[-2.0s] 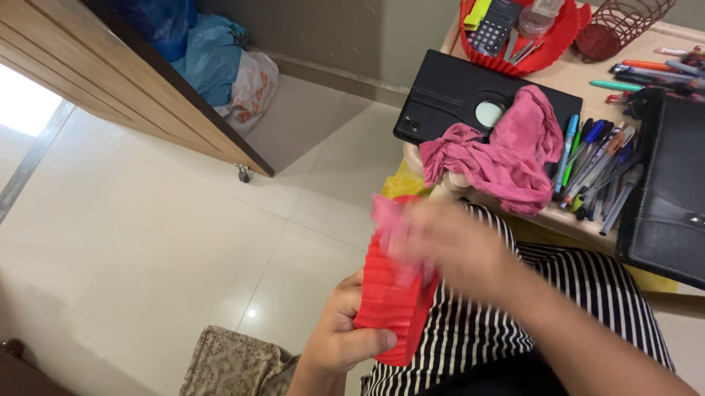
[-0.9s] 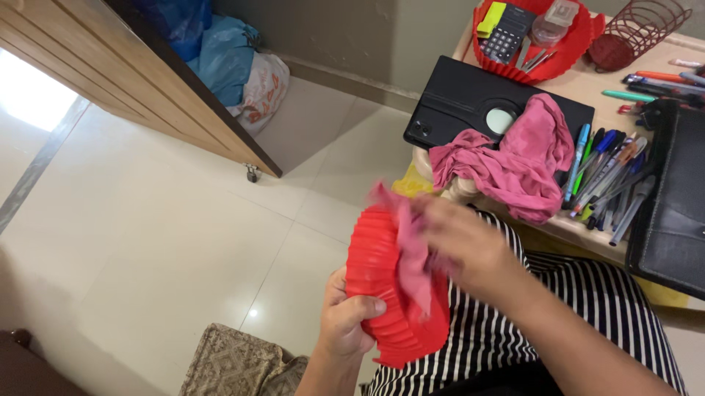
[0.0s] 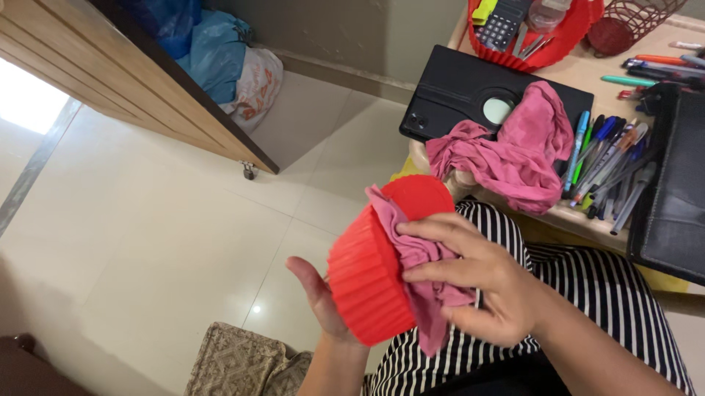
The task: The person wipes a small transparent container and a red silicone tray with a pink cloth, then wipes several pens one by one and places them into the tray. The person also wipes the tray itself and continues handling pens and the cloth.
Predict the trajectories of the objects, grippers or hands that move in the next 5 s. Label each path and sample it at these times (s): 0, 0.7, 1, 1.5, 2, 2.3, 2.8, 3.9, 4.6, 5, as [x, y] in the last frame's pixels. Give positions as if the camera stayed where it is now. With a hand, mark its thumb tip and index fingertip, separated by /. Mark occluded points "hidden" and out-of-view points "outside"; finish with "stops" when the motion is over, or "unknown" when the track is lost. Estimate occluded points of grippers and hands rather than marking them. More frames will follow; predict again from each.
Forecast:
red silicone tray: [383, 262] [401, 261] [411, 270] [400, 257] [410, 261] [408, 233] [417, 282] [413, 301] [411, 329] [427, 275]
small pink cloth: [424, 270] [417, 214] [431, 212] [412, 272] [365, 300] [364, 292] [438, 212] [400, 278] [436, 259] [456, 274]
left hand: [299, 269]/[373, 232] [396, 291]/[393, 238] [401, 300]/[395, 227] [401, 280]/[405, 253] [407, 290]/[411, 266] [406, 293]/[415, 266] [409, 289]/[411, 247] [407, 313]/[416, 278] [391, 329]/[409, 327] [397, 325]/[428, 262]
right hand: [443, 305]/[419, 271] [441, 237]/[408, 222] [445, 220]/[433, 195] [436, 272]/[415, 262] [415, 279]/[393, 272] [424, 282]/[409, 277] [463, 227]/[444, 216] [431, 303]/[417, 286] [439, 245]/[432, 219] [441, 294]/[448, 269]

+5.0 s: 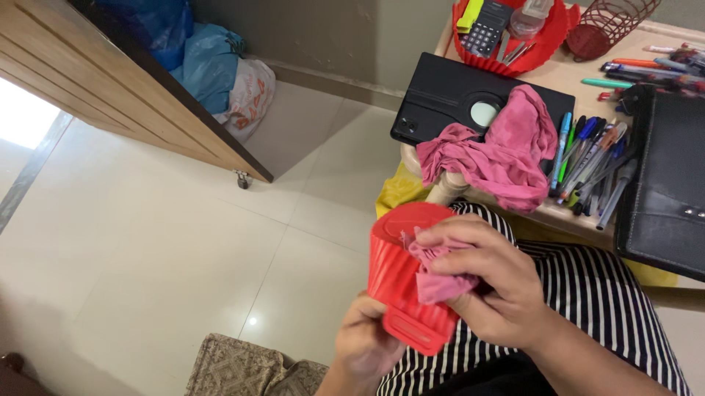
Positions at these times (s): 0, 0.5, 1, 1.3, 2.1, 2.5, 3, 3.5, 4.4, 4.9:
red silicone tray: [414, 275] [414, 263] [401, 273] [402, 270] [409, 268] [360, 254] [357, 278] [373, 276] [388, 244] [439, 243]
small pink cloth: [441, 272] [392, 307] [382, 336] [382, 298] [398, 307] [397, 282] [454, 266] [502, 211] [697, 214] [697, 214]
large pink cloth: [498, 152] [498, 152] [498, 152] [498, 152] [498, 152] [498, 152] [498, 152] [498, 152] [546, 146] [470, 228]
left hand: [385, 323]/[416, 264] [395, 257]/[412, 249] [366, 265]/[393, 251] [380, 249]/[404, 235] [389, 248]/[408, 235] [375, 249]/[390, 235] [305, 242]/[324, 236] [359, 241]/[381, 242] [355, 231]/[394, 214] [352, 264]/[416, 214]
right hand: [427, 292]/[433, 266] [411, 312]/[386, 302] [400, 323]/[372, 322] [404, 290]/[370, 296] [422, 282]/[389, 268] [385, 315]/[384, 241] [414, 279]/[406, 258] [489, 204]/[496, 192] [581, 158]/[580, 139] [403, 270]/[391, 219]

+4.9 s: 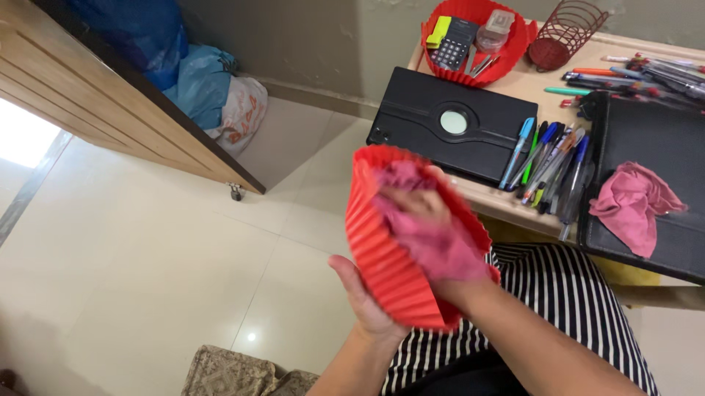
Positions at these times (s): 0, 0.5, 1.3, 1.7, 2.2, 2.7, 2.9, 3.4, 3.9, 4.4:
red silicone tray: [410, 242] [402, 247] [372, 230] [387, 239] [405, 240] [402, 262] [380, 260] [405, 245] [383, 238] [381, 254]
large pink cloth: [432, 225] [426, 237] [383, 270] [392, 261] [398, 202] [367, 194] [359, 242] [369, 183] [377, 197] hidden
left hand: [328, 264]/[389, 216] [345, 248]/[375, 222] [317, 240]/[360, 211] [328, 238]/[372, 210] [310, 247]/[362, 209] [344, 242]/[375, 219] [340, 243]/[372, 217] [337, 233]/[374, 203] [314, 243]/[349, 202] [333, 240]/[366, 212]
right hand: [375, 268]/[362, 220] [379, 225]/[379, 191] [383, 271]/[366, 248] [388, 231]/[368, 221] [398, 233]/[387, 209] [377, 244]/[370, 207] [370, 257]/[365, 217] [379, 228]/[377, 195] [370, 227]/[376, 190] [355, 237]/[353, 202]

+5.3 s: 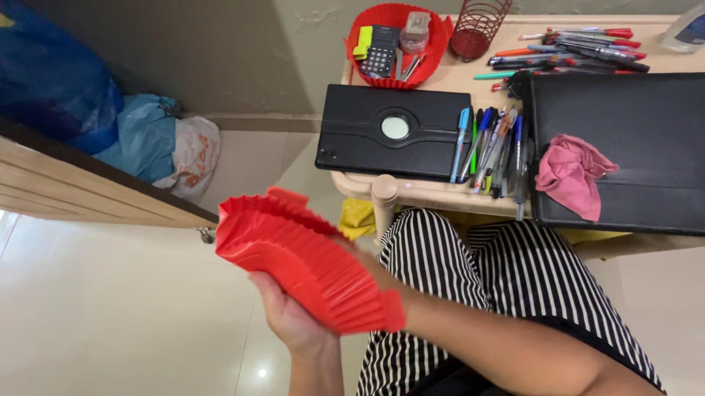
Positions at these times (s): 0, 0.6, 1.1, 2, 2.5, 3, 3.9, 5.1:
red silicone tray: [306, 264] [330, 275] [517, 203] [691, 131] stops
small pink cloth: [573, 174] [573, 174] [573, 174] [573, 174] [573, 174] [552, 214] outside outside
large pink cloth: hidden [499, 306] [611, 296] outside [636, 237] [581, 251] outside [628, 234]
left hand: [252, 277]/[273, 233] [309, 262]/[348, 224] [458, 175]/[514, 161] [494, 159]/[478, 149] [469, 183]/[461, 173] [562, 196]/[548, 177] [520, 199]/[505, 209] [523, 251]/[519, 268]
right hand: [307, 282]/[296, 247] [448, 279]/[437, 233] [643, 218]/[620, 206] outside [640, 208]/[655, 183] [579, 211]/[575, 199] outside [687, 206]/[668, 193]

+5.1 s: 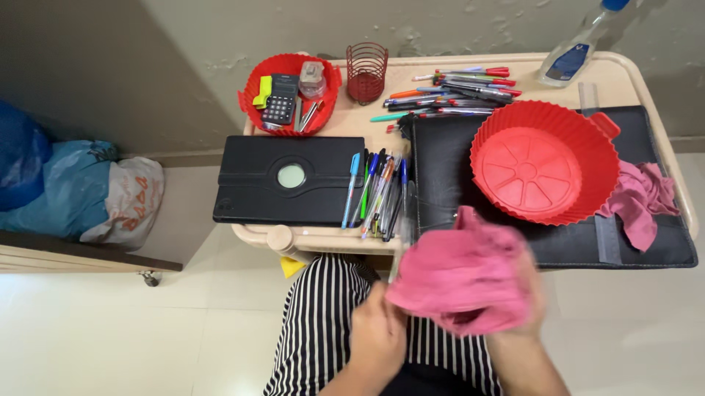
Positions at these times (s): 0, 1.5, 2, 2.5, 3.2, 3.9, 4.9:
large pink cloth: [463, 275] [433, 327] [480, 307] [558, 246] [526, 251] [472, 302] [570, 242]
clear pen with black cap: [394, 270] [394, 294] [422, 271] [534, 167] [510, 171] stops
clear pen with black cap: hidden hidden hidden hidden [432, 223] [464, 260] [531, 148]
left hand: [394, 291]/[396, 305] [388, 270]/[393, 281] [379, 236]/[392, 244] [399, 212]/[389, 212] [419, 248]/[420, 243] [444, 277]/[443, 262] [416, 260]/[411, 255]
right hand: [505, 247]/[490, 235] [417, 330]/[418, 297] [469, 314]/[471, 278] [555, 202]/[565, 198] [559, 230]/[533, 216] [465, 287]/[471, 263] [550, 182]/[569, 166]

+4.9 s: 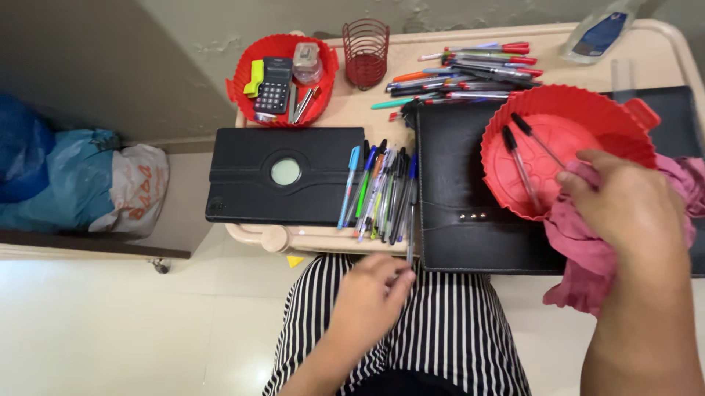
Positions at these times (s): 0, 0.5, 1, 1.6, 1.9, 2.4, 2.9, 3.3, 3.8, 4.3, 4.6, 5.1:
large pink cloth: [582, 247] [602, 235] [601, 234] [590, 246] [566, 264] [555, 317] [594, 300] [494, 334] [448, 303] [508, 280] [507, 285] [482, 261]
clear pen with black cap: [540, 143] [544, 149] [536, 170] [534, 184] [541, 158] [556, 172] [555, 163] [534, 160] [513, 169] stops
clear pen with orange-brown top: [372, 185] [372, 185] [372, 185] [372, 185] [372, 185] [372, 185] [372, 185] [372, 185] [372, 185] [366, 191] [365, 190] [460, 235]
left hand: [408, 273]/[404, 266] [378, 209]/[366, 209] [375, 205]/[362, 205] [536, 183]/[507, 212] [542, 221]/[528, 248] [533, 233]/[519, 238] [604, 284]/[590, 251] [506, 348]/[502, 297] [453, 288]/[449, 254] [364, 220]/[354, 218] [360, 217]/[353, 216] [451, 302]/[449, 299]
right hand: [561, 180]/[583, 161] [579, 172]/[598, 141] [613, 179]/[620, 163] [592, 211]/[598, 191] [577, 226]/[577, 210] [540, 252]/[545, 268] [633, 255]/[612, 254] [535, 174]/[539, 156] [505, 232]/[504, 198] [523, 290]/[529, 252] [521, 297]/[530, 261] [497, 248]/[500, 213]

